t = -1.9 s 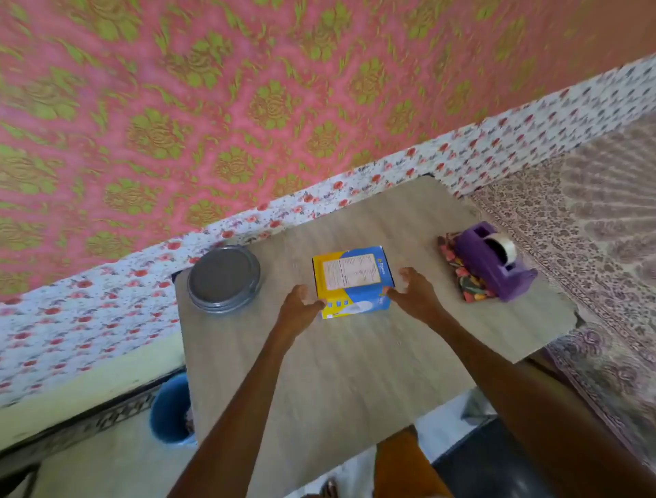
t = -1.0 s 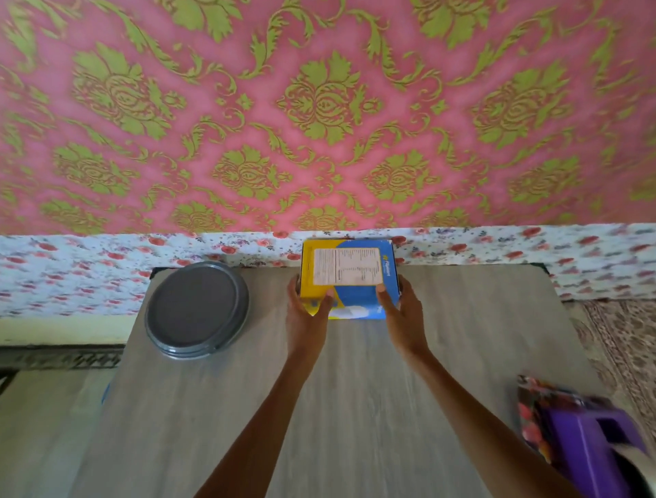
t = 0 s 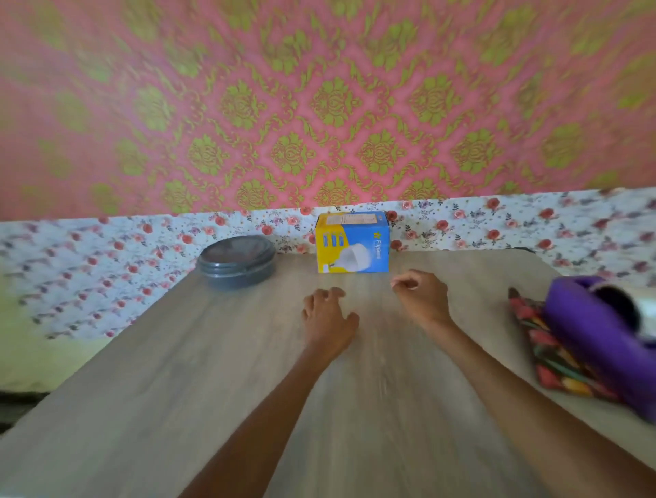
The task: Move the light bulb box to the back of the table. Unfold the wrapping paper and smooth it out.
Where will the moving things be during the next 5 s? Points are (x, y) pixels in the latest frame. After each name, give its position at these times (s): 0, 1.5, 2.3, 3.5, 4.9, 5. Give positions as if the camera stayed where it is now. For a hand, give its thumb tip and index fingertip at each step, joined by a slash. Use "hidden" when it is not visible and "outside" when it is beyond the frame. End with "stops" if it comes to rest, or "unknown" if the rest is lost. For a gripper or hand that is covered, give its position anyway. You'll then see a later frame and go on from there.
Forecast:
tulip-patterned wrapping paper: (554, 354) (514, 332) (407, 327) (370, 311) (373, 276) (372, 273)
purple tape dispenser: (607, 334) (639, 343) (647, 351) stops
left hand: (355, 314)/(343, 293) (499, 324)/(462, 309) (373, 326)/(372, 313) (336, 315)/(344, 289) (368, 263)/(356, 276) (357, 264)/(352, 277)
right hand: (396, 288)/(390, 286) outside (430, 314)/(452, 307) (379, 272)/(385, 307) (379, 267)/(377, 279) (380, 263)/(373, 275)

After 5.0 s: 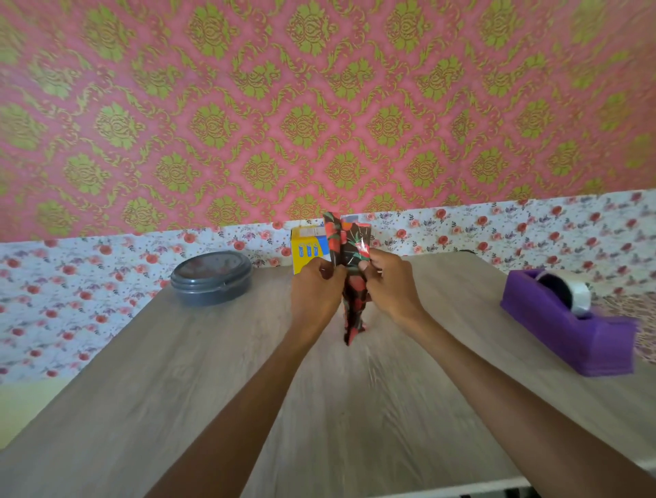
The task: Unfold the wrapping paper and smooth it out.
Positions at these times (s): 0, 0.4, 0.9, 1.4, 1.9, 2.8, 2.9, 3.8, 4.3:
tulip-patterned wrapping paper: (352, 275) (339, 271) (354, 272) (354, 287) (346, 279) (349, 307) (348, 303) (339, 329) (346, 332)
left hand: (344, 265)/(339, 278) (325, 267)/(328, 272) (326, 271)/(331, 278) (334, 259)/(334, 272) (293, 271)/(303, 269) (283, 278)/(277, 283) (263, 285)/(253, 297) (291, 325)/(301, 309) (339, 339)/(325, 316)
right hand: (362, 264)/(359, 274) (349, 260)/(344, 252) (386, 270)/(376, 271) (348, 258)/(354, 255) (394, 256)/(393, 267) (401, 265)/(403, 271) (421, 268)/(426, 276) (422, 305)/(459, 298) (401, 317)/(438, 322)

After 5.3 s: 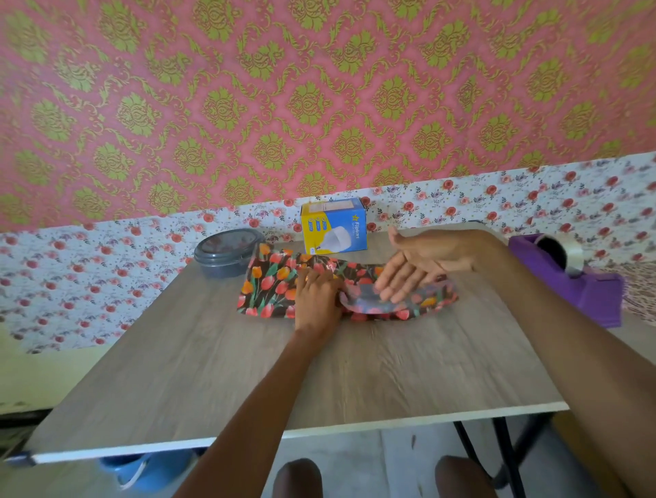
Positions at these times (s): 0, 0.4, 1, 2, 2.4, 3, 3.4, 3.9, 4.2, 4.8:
tulip-patterned wrapping paper: (346, 290) (342, 305) (346, 293) (355, 294) (349, 294) (343, 300) (337, 304) (347, 303) (348, 302) (343, 299)
left hand: (336, 304)/(342, 298) (343, 313)/(343, 296) (311, 311)/(319, 309) (280, 304)/(299, 296) (283, 317)/(293, 312) (263, 320)/(259, 305) (263, 323)/(257, 317) (286, 329)/(295, 321) (279, 328)/(295, 317) (273, 341)/(293, 319)
right hand: (384, 238)/(381, 288) (350, 300)/(356, 303) (334, 300)/(361, 301) (305, 298)/(304, 302) (320, 305)/(313, 298) (333, 310)/(323, 308) (344, 313)/(343, 316) (340, 354)/(331, 347) (320, 361)/(328, 343) (310, 343)/(310, 354)

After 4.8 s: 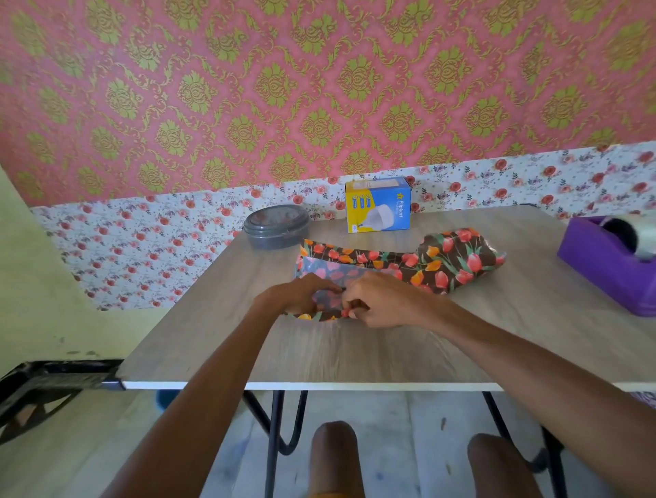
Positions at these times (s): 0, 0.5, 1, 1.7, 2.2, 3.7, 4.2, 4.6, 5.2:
tulip-patterned wrapping paper: (390, 271) (390, 275) (389, 278) (386, 297) (388, 298) (398, 286) (411, 311) (407, 324) (400, 319)
left hand: (320, 308)/(338, 289) (327, 317)/(338, 291) (331, 308)/(336, 288) (404, 301)/(423, 291) (410, 295)/(422, 279) (398, 308)/(399, 305) (388, 349)/(397, 343) (398, 310)/(394, 314) (376, 330)/(377, 317)
right hand: (358, 309)/(358, 319) (354, 335)/(362, 320) (380, 314)/(371, 322) (495, 337)/(466, 326) (479, 301)/(472, 305) (461, 294)/(447, 294) (458, 346)/(460, 353) (442, 319)/(431, 325) (422, 293)/(417, 284)

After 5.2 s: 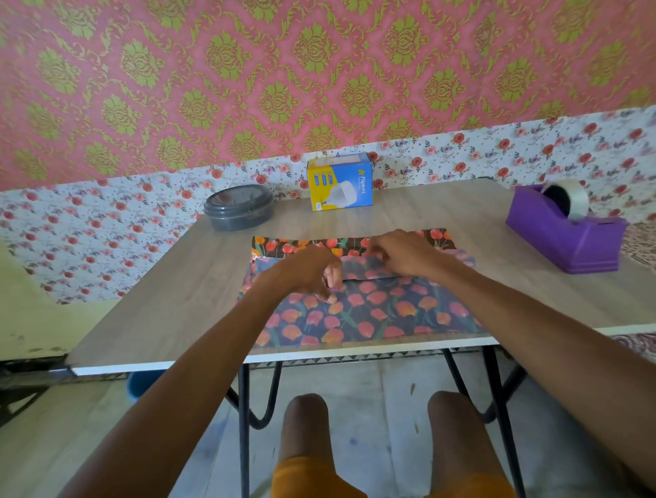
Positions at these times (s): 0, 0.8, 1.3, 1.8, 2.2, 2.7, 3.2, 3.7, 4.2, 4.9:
left hand: (333, 302)/(333, 289) (350, 257)/(346, 249) (341, 260)/(349, 249) (388, 245)/(406, 244) (400, 249)/(405, 249) (398, 264)/(399, 251) (395, 260)/(403, 248) (395, 261)/(402, 245) (395, 255)/(404, 247) (323, 240)/(336, 243)
right hand: (377, 265)/(374, 256) (375, 245)/(369, 245) (415, 260)/(408, 255) (431, 261)/(430, 256) (433, 262)/(432, 260) (428, 261)/(425, 266) (433, 276)/(420, 267) (438, 277)/(439, 273) (444, 291)/(444, 274) (366, 256)/(355, 250)

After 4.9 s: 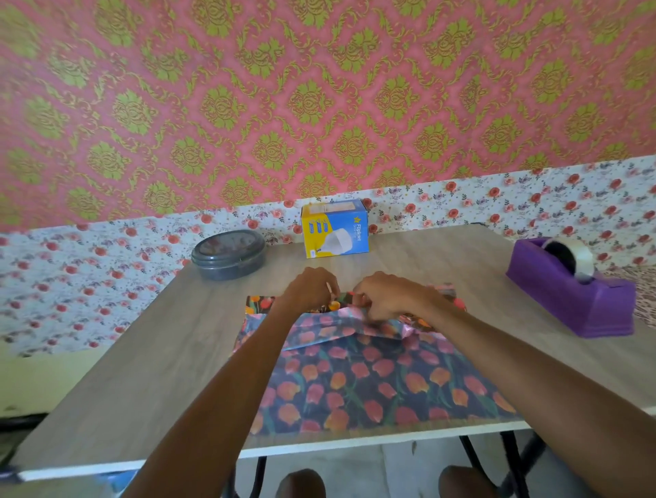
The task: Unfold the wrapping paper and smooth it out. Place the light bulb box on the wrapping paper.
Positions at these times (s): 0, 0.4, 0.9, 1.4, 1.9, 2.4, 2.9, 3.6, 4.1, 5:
blue and yellow light bulb box: (335, 228) (335, 228) (335, 228) (335, 228) (335, 228) (335, 228) (335, 228) (335, 228) (335, 228) (335, 196)
tulip-patterned wrapping paper: (359, 359) (350, 358) (357, 357) (350, 358) (345, 360) (344, 344) (330, 319) (342, 322) (347, 331) (351, 296)
left hand: (321, 296)/(334, 299) (310, 302)/(323, 300) (304, 312)/(331, 301) (269, 312)/(284, 310) (251, 317)/(284, 317) (261, 302)/(273, 288) (247, 296)/(256, 289) (220, 280)/(215, 273) (310, 302)/(309, 289) (306, 187)/(300, 187)
right hand: (369, 316)/(356, 309) (343, 306)/(336, 311) (350, 351)/(343, 348) (286, 336)/(291, 319) (291, 338)/(290, 338) (301, 293)/(274, 281) (306, 230)/(301, 230) (304, 328)/(312, 303) (352, 305)/(357, 292) (347, 183)/(361, 187)

